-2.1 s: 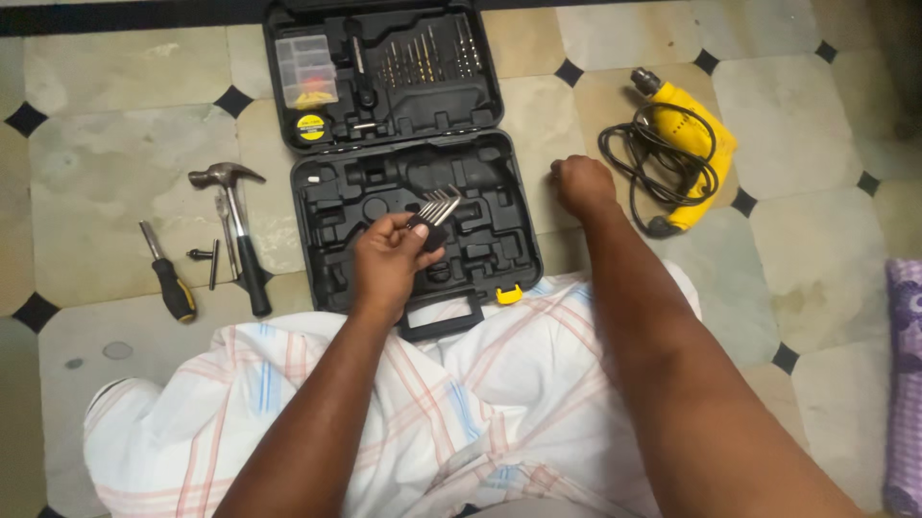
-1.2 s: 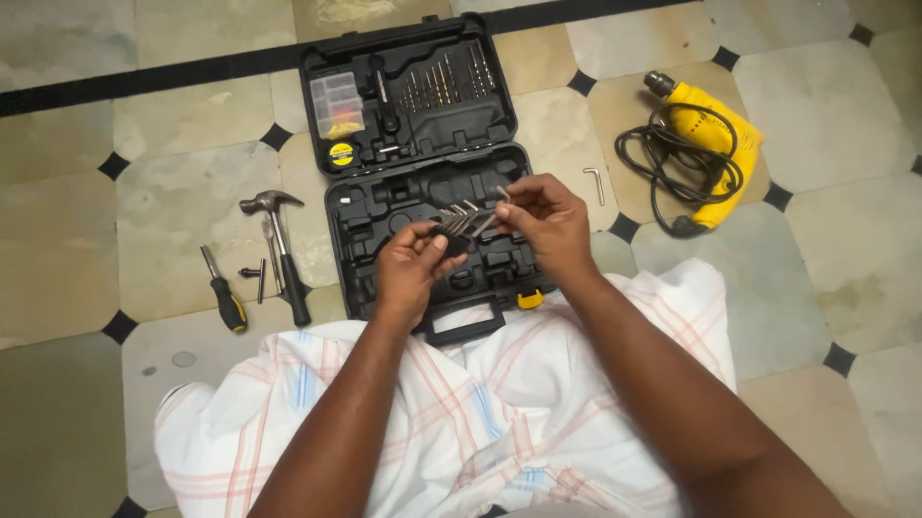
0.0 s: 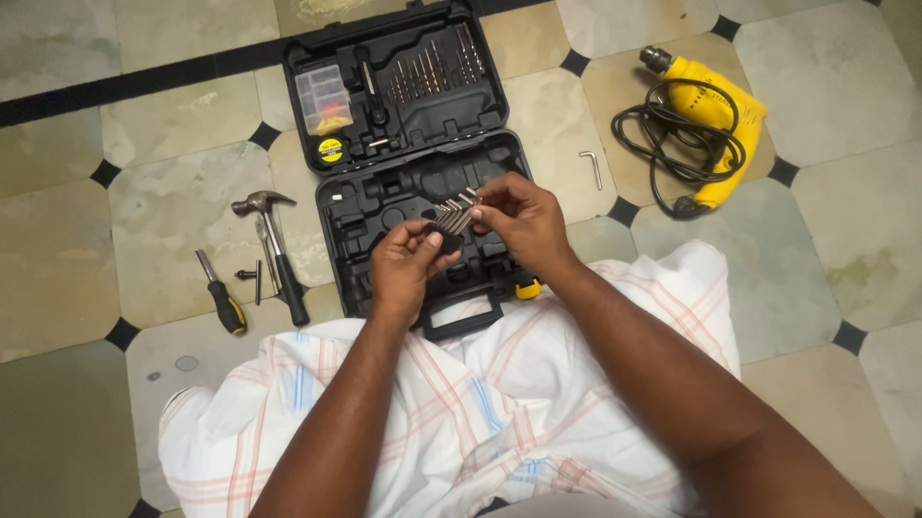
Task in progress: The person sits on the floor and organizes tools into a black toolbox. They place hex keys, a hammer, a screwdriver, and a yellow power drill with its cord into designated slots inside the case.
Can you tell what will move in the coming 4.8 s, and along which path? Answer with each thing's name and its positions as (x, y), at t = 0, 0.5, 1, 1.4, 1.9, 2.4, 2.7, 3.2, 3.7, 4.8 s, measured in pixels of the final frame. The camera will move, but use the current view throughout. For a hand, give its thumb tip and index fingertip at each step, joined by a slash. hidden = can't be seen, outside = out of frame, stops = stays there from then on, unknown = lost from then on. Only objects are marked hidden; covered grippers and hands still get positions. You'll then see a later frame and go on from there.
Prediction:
silver hex key: (595, 167) (595, 167) (595, 167) (546, 182) (486, 200) (479, 204) (476, 205) (477, 206) (468, 214) (465, 221)
left hand: (436, 235)/(438, 224) (435, 236)/(438, 227) (434, 226)/(437, 219) (437, 226)/(440, 219) (430, 222)/(434, 215) (432, 228)/(435, 220) (428, 228)/(431, 221) (429, 231)/(432, 222) (422, 232)/(424, 222) (417, 229)/(417, 221)
right hand: (476, 210)/(478, 196) (472, 211)/(474, 198) (602, 156)/(599, 141) (594, 174)/(596, 170) (507, 183)/(509, 169) (489, 196)/(490, 179) (491, 193)/(490, 177) (486, 198)/(485, 181) (476, 204)/(476, 188) (463, 212)/(465, 194)

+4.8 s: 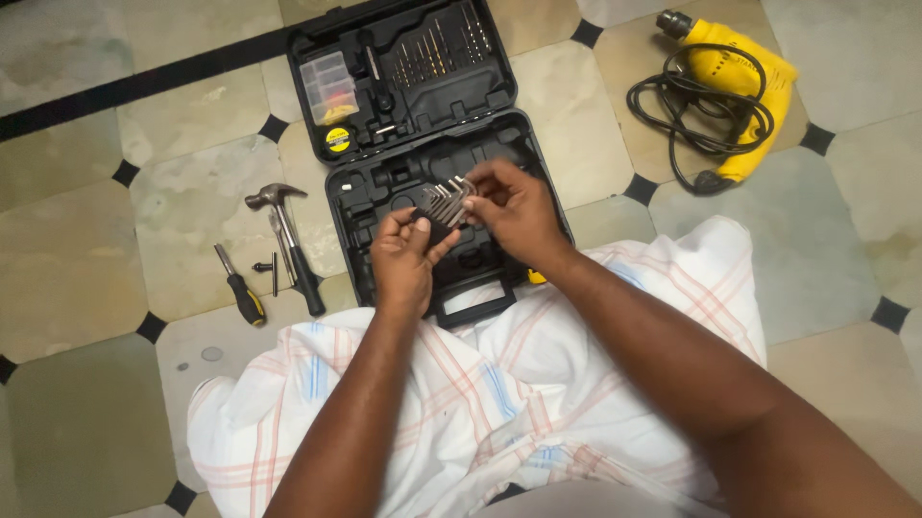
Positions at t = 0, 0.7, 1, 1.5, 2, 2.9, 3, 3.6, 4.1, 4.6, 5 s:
silver hex key: (461, 210) (465, 208) (466, 213) (459, 220) (461, 225) (464, 230) (463, 231) (459, 211) (460, 214) stops
right hand: (466, 199)/(467, 180) (475, 190)/(470, 184) (472, 194)/(470, 195) (463, 200)/(464, 204) (465, 206)/(466, 210) (466, 213)/(468, 217) (462, 213)/(467, 217) (476, 195)/(474, 189) (472, 196)/(470, 191) (472, 198)/(473, 200) (467, 198)/(460, 204)

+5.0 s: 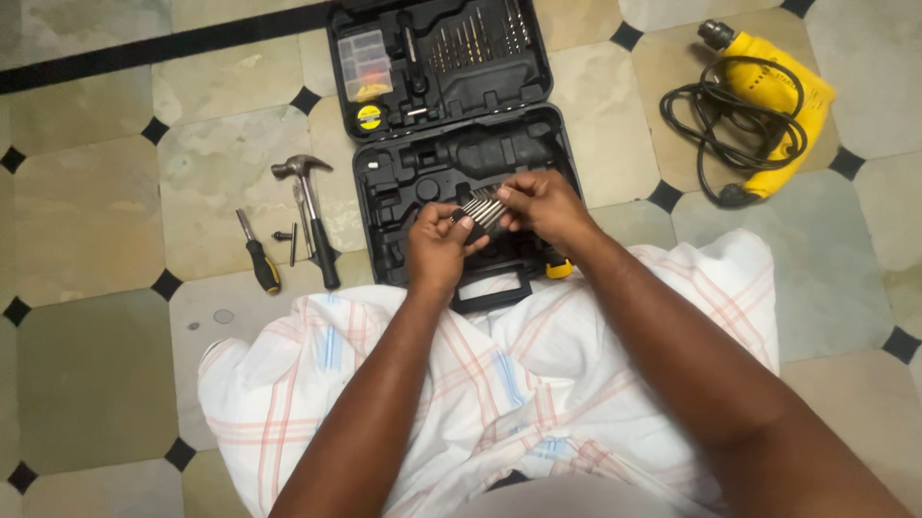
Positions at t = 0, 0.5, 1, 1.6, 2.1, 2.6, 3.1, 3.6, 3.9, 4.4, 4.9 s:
hex key set in black holder: (480, 213) (490, 236) (491, 239) (488, 251) (492, 256) (496, 250) (496, 249) (493, 250) (485, 245) (490, 246) (482, 239)
silver hex key: hidden hidden hidden hidden hidden hidden hidden hidden (500, 235) (507, 239) (526, 195)
silver hex key: (497, 213) (505, 229) (505, 230) (508, 249) (513, 252) (517, 245) (517, 246) (517, 238) (543, 229) hidden hidden
left hand: (466, 219)/(464, 209) (484, 235)/(486, 216) (482, 235)/(484, 223) (491, 275)/(488, 251) (491, 276)/(485, 253) (494, 275)/(487, 247) (493, 273)/(486, 247) (491, 272)/(484, 246) (488, 268)/(481, 244) (488, 265)/(482, 241) (484, 261)/(481, 237)
right hand: (500, 192)/(492, 198) (495, 210)/(491, 209) (502, 208)/(494, 203) (512, 236)/(501, 217) (522, 240)/(515, 222) (527, 233)/(522, 215) (528, 233)/(523, 216) (528, 224)/(524, 209) (552, 201)/(551, 192) (514, 223)/(514, 222) (543, 176)/(546, 177)

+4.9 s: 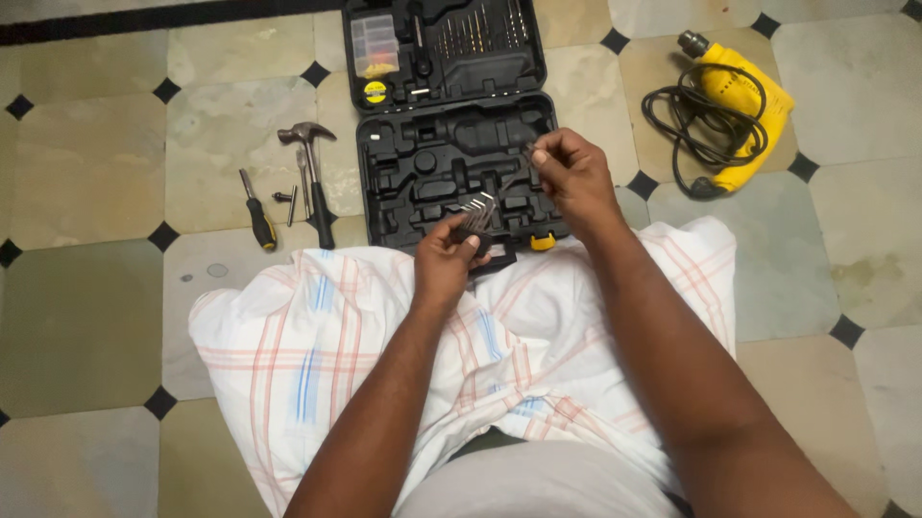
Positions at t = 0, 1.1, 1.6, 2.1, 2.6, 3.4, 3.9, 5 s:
hex key set in black holder: (474, 219) (420, 166) (451, 179) (452, 182) (437, 174) stops
silver hex key: (517, 173) (462, 175) (465, 141) (471, 159) (481, 155) (458, 166) stops
left hand: (475, 238)/(473, 217) (419, 182)/(420, 170) (444, 193)/(449, 181) (445, 193)/(451, 181) (431, 186)/(429, 169) stops
right hand: (533, 156)/(535, 157) (484, 141)/(483, 121) (459, 135)/(462, 111) (466, 147)/(466, 135) (501, 125)/(509, 109) (468, 143)/(466, 137) stops

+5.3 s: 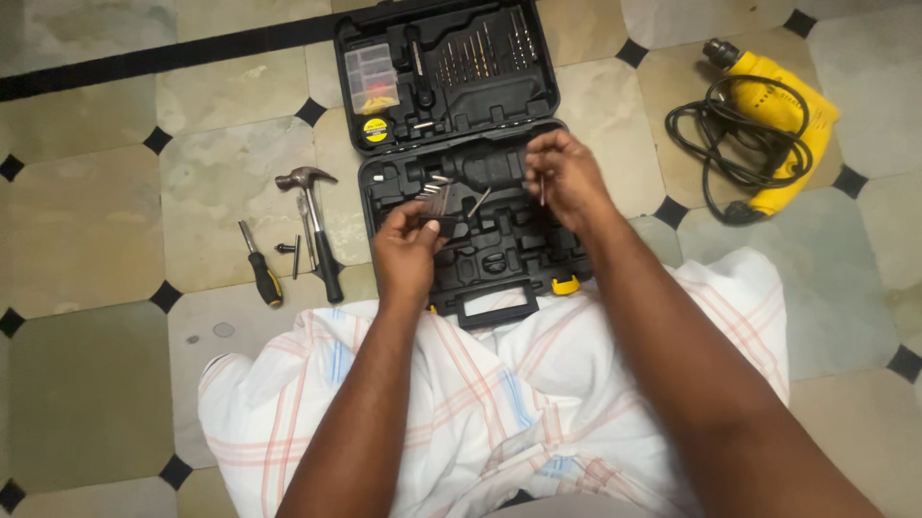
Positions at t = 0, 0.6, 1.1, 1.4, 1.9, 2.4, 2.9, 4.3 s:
hex key set in black holder: (435, 203) (428, 206) (436, 203) (450, 207) (456, 212) (455, 211) (459, 216) (466, 229)
silver hex key: (478, 203) (484, 191) (489, 179) (483, 193) (470, 203) (466, 206) (471, 211) (479, 226)
silver hex key: (543, 189) (482, 211) hidden hidden hidden hidden hidden hidden
left hand: (433, 223)/(429, 205) (431, 223)/(425, 204) (433, 222)/(430, 205) (444, 225)/(440, 207) (447, 229)/(444, 211) (448, 230)/(444, 211) (453, 234)/(450, 214) (455, 239)/(450, 222)
right hand: (529, 158)/(527, 144) (480, 197)/(489, 190) (503, 166)/(506, 158) (493, 176)/(494, 167) (482, 188)/(484, 181) (476, 198)/(479, 188) (478, 201)/(478, 193) (479, 212)/(486, 216)

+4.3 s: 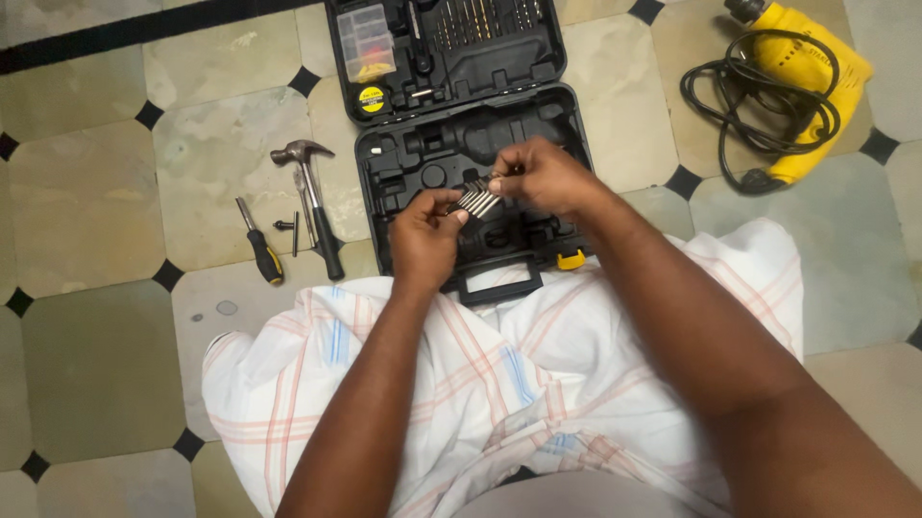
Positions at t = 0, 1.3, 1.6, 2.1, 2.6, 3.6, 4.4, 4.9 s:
hex key set in black holder: (474, 204) (449, 186) (451, 181) (463, 185) (470, 188) (467, 191) (460, 189) (441, 192)
silver hex key: (488, 201) (464, 178) (466, 172) (476, 176) (482, 180) (477, 183) hidden hidden
silver hex key: hidden (536, 205) (519, 180) (505, 182) (495, 178) (489, 180) (474, 184) hidden
left hand: (462, 215)/(458, 197) (436, 197)/(432, 180) (443, 200)/(437, 179) (455, 203)/(444, 181) (460, 205)/(451, 183) (455, 205)/(445, 182) (447, 207)/(436, 187) (434, 208)/(432, 196)
right hand: (488, 186)/(496, 191) (512, 179)/(505, 154) (516, 163)/(509, 143) (511, 146)/(513, 136) (496, 148)/(506, 143) (495, 166)/(495, 147) (480, 181)/(486, 158) (452, 206)/(450, 161)

